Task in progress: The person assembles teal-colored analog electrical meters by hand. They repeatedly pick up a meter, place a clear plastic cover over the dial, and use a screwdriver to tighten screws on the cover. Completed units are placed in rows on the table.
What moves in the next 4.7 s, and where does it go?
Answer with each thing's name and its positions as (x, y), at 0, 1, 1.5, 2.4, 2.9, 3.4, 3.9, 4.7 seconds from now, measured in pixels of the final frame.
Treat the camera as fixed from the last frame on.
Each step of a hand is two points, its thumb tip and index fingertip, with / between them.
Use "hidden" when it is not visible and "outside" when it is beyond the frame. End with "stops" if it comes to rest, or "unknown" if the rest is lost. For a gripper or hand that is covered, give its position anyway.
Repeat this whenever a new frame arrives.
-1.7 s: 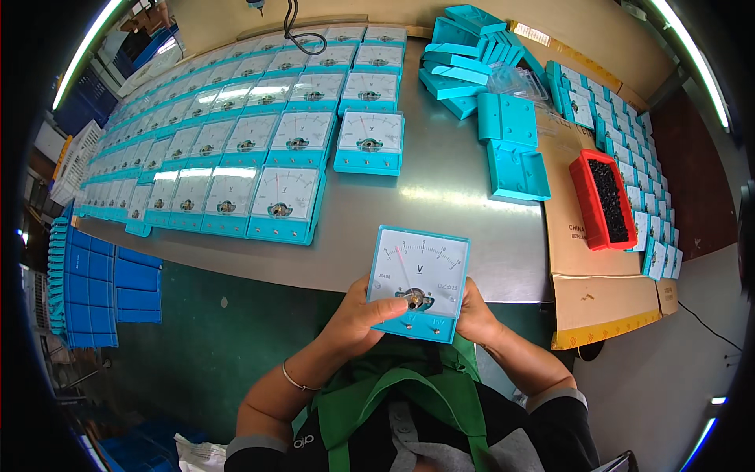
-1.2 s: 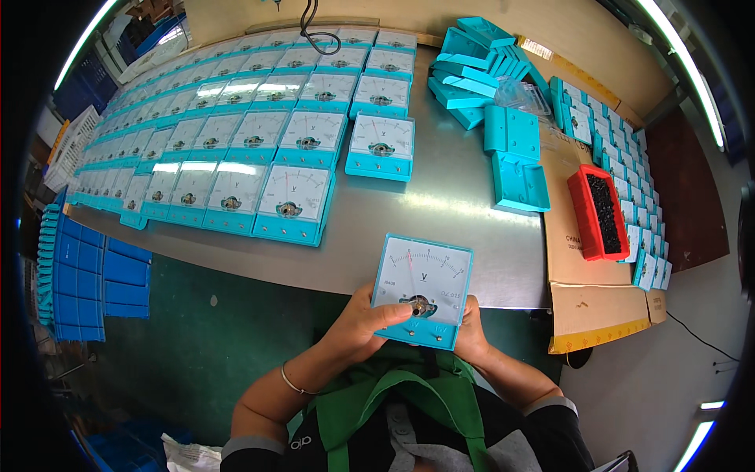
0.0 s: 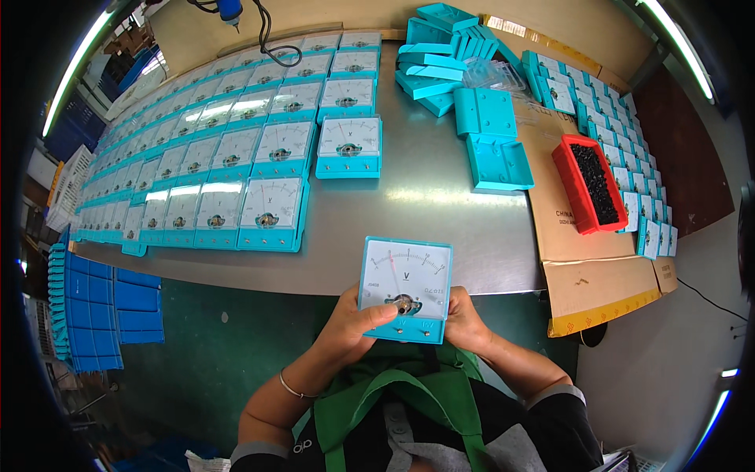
teal analog voltmeter: (406, 290) (388, 286) (376, 280) (348, 284) (370, 283) (357, 260) (365, 244) (347, 211)
teal plastic back case: (499, 164) (499, 164) (499, 164) (413, 227) (401, 261) (370, 240) (397, 261) hidden
teal analog voltmeter: (649, 238) (649, 238) (649, 238) (649, 238) (649, 238) (649, 238) (649, 238) (645, 223)
red and black screwdriver: hidden (442, 301) (483, 216) (447, 231) (446, 255) (444, 285) (429, 224) hidden
left hand: (391, 308)/(401, 277) (381, 311)/(342, 238) (385, 294)/(364, 220) (353, 304)/(341, 229) (387, 297)/(356, 222) (401, 289)/(336, 223) (375, 297)/(385, 263) (349, 272)/(348, 238)
right hand: (415, 314)/(404, 302) (416, 309)/(415, 287) (467, 227)/(474, 214) (421, 263)/(426, 202) (414, 307)/(400, 234) (401, 311)/(399, 238) (412, 222)/(417, 222) (653, 244)/(654, 248)

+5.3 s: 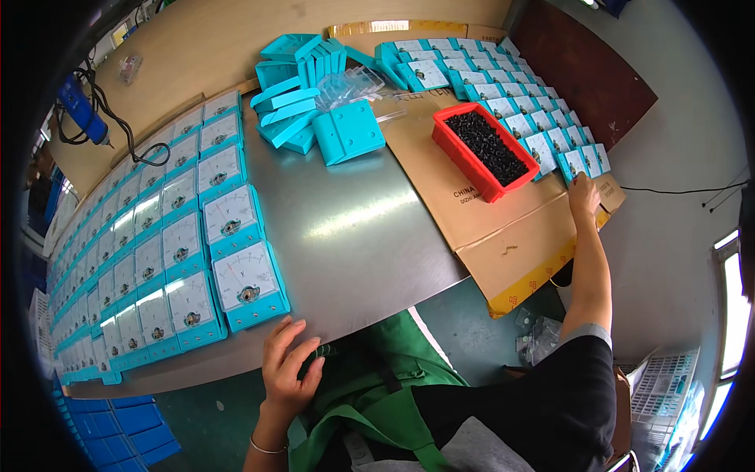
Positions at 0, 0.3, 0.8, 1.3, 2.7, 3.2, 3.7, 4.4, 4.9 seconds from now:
teal analog voltmeter: (572, 166) (585, 168) (291, 298) (289, 337) (335, 308) (383, 335) (399, 320) (377, 339) (374, 340)
clear plastic dial cover: hidden hidden hidden hidden (358, 89) (351, 157) (344, 276) stops
red and black screwdriver: hidden hidden (397, 298) (303, 304) (379, 71) (405, 221) (396, 251) (383, 294) (380, 287)
left hand: (319, 359)/(315, 344) (345, 356)/(344, 341) (290, 308)/(313, 281) (302, 346)/(309, 323) (346, 339)/(340, 314) (371, 361)/(378, 337) (387, 343)/(397, 312) (363, 366)/(371, 336) (362, 367)/(368, 339)
right hand: (567, 178)/(576, 181) (584, 185)/(589, 188) (388, 278)/(375, 262) (304, 282)/(297, 265) (369, 84)/(379, 86) (349, 258)/(343, 239) (492, 155)/(489, 151) (374, 298)/(369, 293) (374, 298)/(369, 295)

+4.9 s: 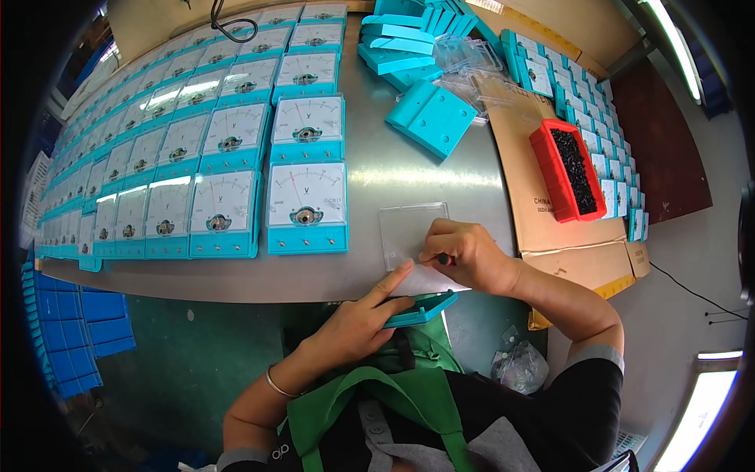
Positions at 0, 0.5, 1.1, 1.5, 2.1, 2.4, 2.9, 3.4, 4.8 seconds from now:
teal analog voltmeter: (421, 309) (423, 313) (413, 304) (418, 306) (418, 307) (419, 312) (368, 297) (389, 276) (411, 294)
clear plastic dial cover: (415, 237) (415, 237) (415, 237) (415, 237) (415, 237) (415, 237) (415, 237) (393, 255) (412, 281)
red and black screwdriver: (446, 258) (492, 234) (470, 174) (438, 222) (479, 230) (477, 237) (462, 219) (461, 265) hidden
left hand: (390, 333)/(410, 305) (393, 333)/(412, 308) (393, 323)/(400, 299) (397, 323)/(409, 302) (396, 325)/(408, 304) (396, 330)/(411, 307) (367, 327)/(365, 297) (332, 264)/(378, 259) (400, 329)/(405, 284)
right hand: (434, 266)/(432, 262) (432, 262)/(433, 260) (427, 253)/(419, 231) (411, 255)/(411, 226) (461, 215)/(453, 205) (452, 220)/(452, 212) (445, 230)/(437, 203) (432, 306)/(414, 245) (422, 320)/(412, 309)

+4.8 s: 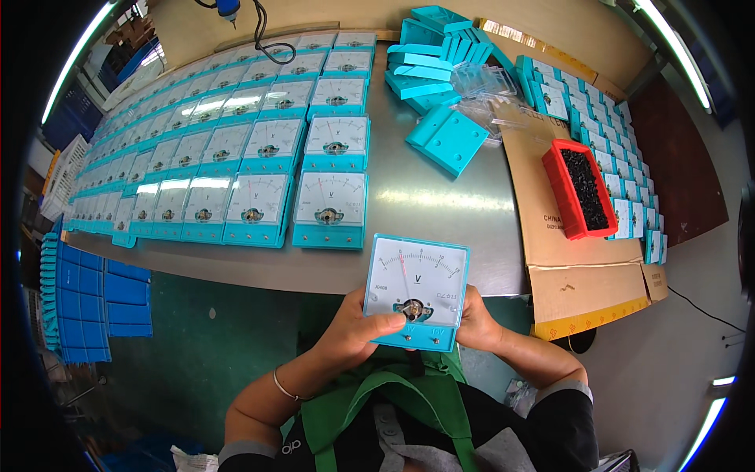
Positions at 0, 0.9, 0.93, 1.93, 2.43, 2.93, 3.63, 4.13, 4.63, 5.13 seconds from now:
teal analog voltmeter: (415, 293) (385, 304) (382, 304) (353, 273) (362, 279) (367, 258) (372, 279) (312, 217) (291, 203) (321, 175)
clear plastic dial cover: (418, 281) (374, 295) (371, 295) (335, 268) (344, 269) (355, 263) (372, 273) (313, 207) (290, 196) (311, 168)
teal plastic back case: (447, 139) (443, 138) (441, 136) (417, 238) (404, 262) (385, 241) (381, 234) (342, 222) (314, 211) (340, 183)
red and black screwdriver: hidden hidden hidden (459, 253) (443, 269) (468, 292) (448, 252) (417, 207) (419, 97) (418, 42)
pile of teal back cases: (432, 57) (432, 57) (432, 57) (432, 57) (432, 57) (432, 57) (432, 57) (432, 57) (432, 57) (457, 36)
left hand: (399, 319)/(410, 282) (389, 340)/(379, 244) (386, 340)/(377, 245) (359, 297)/(343, 214) (373, 294)/(349, 214) (406, 302)/(347, 224) (363, 293)/(338, 229) (305, 248)/(297, 204) (293, 235)/(271, 183) (316, 205)/(306, 148)
right hand: (425, 319)/(417, 309) (452, 167)/(449, 109) (453, 172)/(446, 111) (446, 273)/(416, 210) (432, 309)/(401, 234) (422, 330)/(410, 239) (411, 277)/(401, 243) (368, 170)/(372, 180) (389, 48)/(392, 41) (396, 75)/(407, 67)

